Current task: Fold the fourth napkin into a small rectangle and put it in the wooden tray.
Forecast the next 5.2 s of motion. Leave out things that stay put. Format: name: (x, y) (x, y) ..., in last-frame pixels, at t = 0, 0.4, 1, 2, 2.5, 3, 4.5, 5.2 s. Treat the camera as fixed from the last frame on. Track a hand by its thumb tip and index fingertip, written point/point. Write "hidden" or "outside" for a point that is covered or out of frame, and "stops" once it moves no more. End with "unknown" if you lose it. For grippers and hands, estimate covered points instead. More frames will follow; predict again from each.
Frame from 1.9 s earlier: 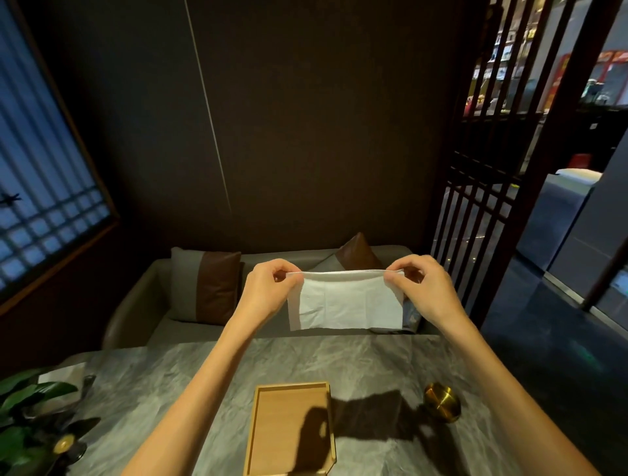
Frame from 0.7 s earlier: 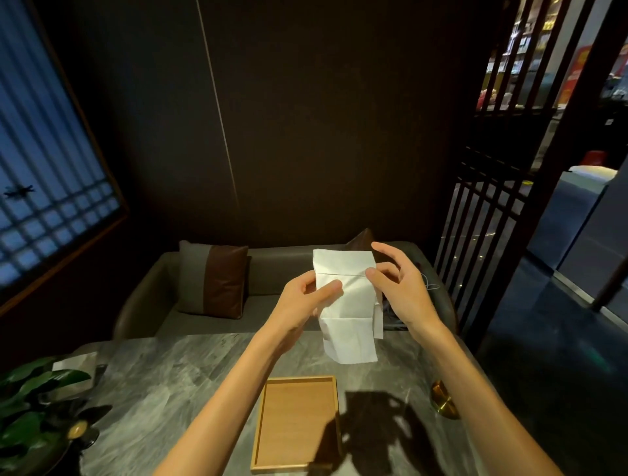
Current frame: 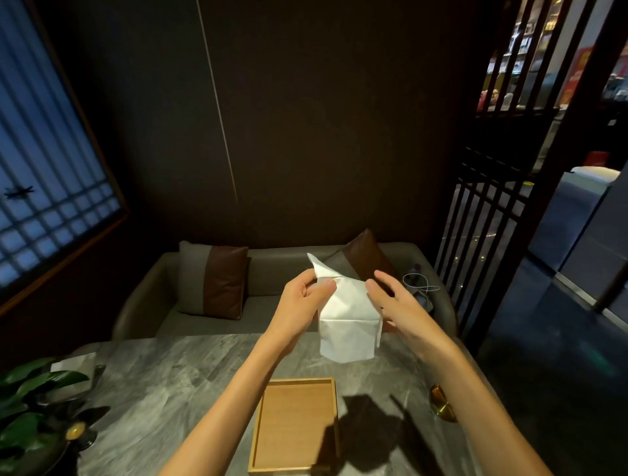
white paper napkin: (348, 312) (343, 307) (350, 308) (337, 323) (319, 304) (323, 301) (332, 289) (333, 290)
left hand: (332, 280)/(338, 275) (335, 282)/(336, 265) (337, 304)/(331, 264) (298, 318)/(305, 291) (312, 279)/(320, 278) (307, 274)/(293, 251) (312, 277)/(304, 254) (320, 291)/(324, 269)
right hand: (365, 282)/(373, 267) (360, 287)/(357, 273) (373, 278)/(389, 251) (332, 294)/(329, 295) (342, 272)/(354, 246) (350, 276)/(346, 261) (345, 268)/(353, 245) (349, 277)/(347, 260)

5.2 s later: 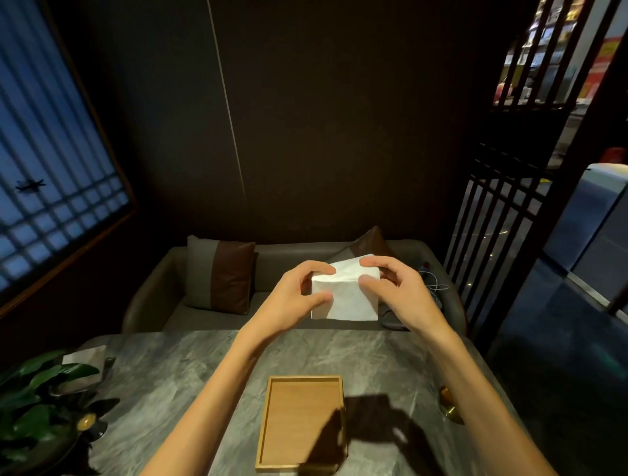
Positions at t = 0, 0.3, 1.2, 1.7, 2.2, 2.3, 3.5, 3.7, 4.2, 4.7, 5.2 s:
white paper napkin: (345, 291) (343, 283) (342, 290) (292, 348) outside outside outside outside outside (300, 435) (301, 413)
stack of folded white napkins: outside outside outside outside outside outside outside outside outside (301, 439) (302, 417)
left hand: (331, 292)/(336, 269) (324, 278)/(327, 273) (322, 275)/(323, 271) (278, 347)/(283, 328) outside outside outside outside outside/(281, 475) (288, 444)/(294, 424) (295, 420)/(295, 403)
right hand: (361, 277)/(360, 260) (363, 276)/(357, 267) (350, 278)/(374, 237) (307, 345)/(301, 324) outside outside outside outside outside/(313, 460) (311, 441)/(309, 427) (302, 419)/(313, 400)

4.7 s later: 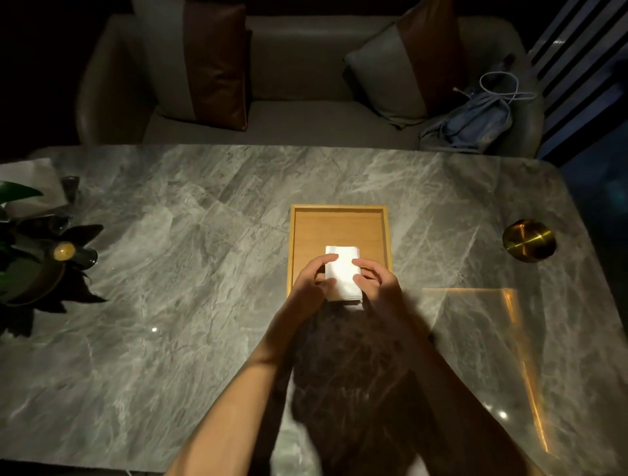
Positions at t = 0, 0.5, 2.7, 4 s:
white paper napkin: (342, 273) (339, 248) (339, 256) (341, 273)
stack of folded white napkins: (342, 276) (339, 251) (339, 258) (341, 275)
square wooden tray: (339, 253) (339, 253) (339, 253) (342, 269)
left hand: (327, 280)/(333, 260) (332, 254)/(329, 236) (321, 266)/(315, 247) (297, 294)/(294, 273)
right hand: (356, 279)/(353, 264) (341, 254)/(352, 234) (355, 261)/(361, 249) (391, 294)/(393, 295)

